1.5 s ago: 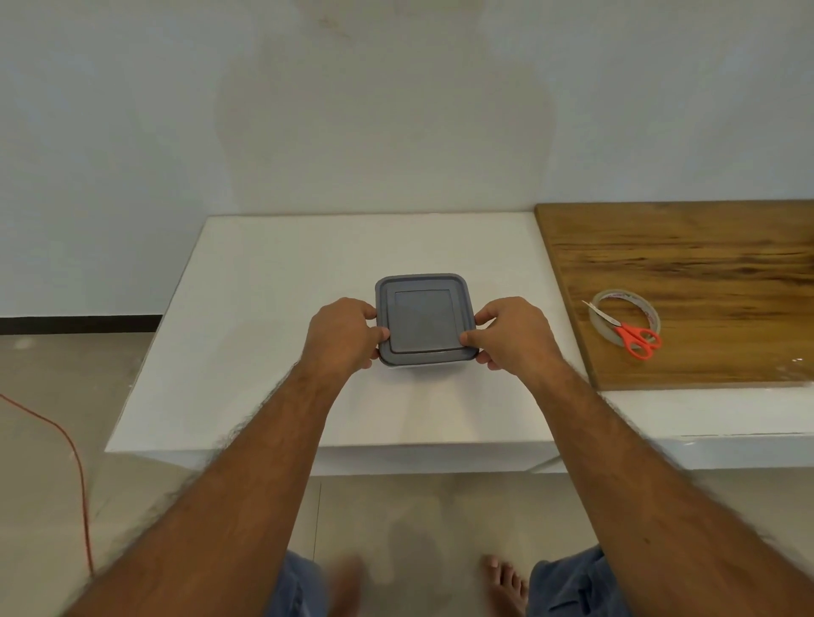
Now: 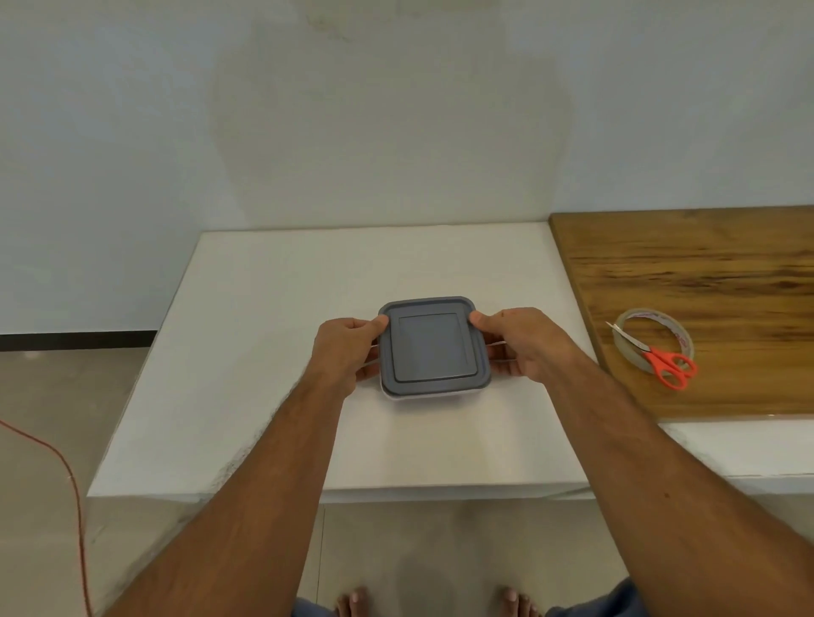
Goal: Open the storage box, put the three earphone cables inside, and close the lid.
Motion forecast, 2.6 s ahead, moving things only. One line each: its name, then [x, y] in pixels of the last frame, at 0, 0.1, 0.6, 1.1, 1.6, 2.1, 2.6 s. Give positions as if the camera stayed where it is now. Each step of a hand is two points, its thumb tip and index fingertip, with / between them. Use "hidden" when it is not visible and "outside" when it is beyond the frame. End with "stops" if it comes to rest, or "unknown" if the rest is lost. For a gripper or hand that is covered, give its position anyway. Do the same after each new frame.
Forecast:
square storage box with gray lid: [432, 347] [432, 347] [432, 350] [432, 352] [455, 315] [612, 238] [629, 227]
left hand: [385, 316]/[383, 331] [384, 316]/[382, 331] [392, 373]/[384, 380] [388, 373]/[382, 385] [411, 333]/[406, 342] [562, 258]/[563, 258] [598, 235]/[592, 236]
right hand: [468, 316]/[475, 332] [469, 315]/[474, 335] [474, 371]/[483, 375] [473, 370]/[481, 380] [504, 330]/[506, 337] [668, 257]/[659, 267] [681, 236]/[669, 239]

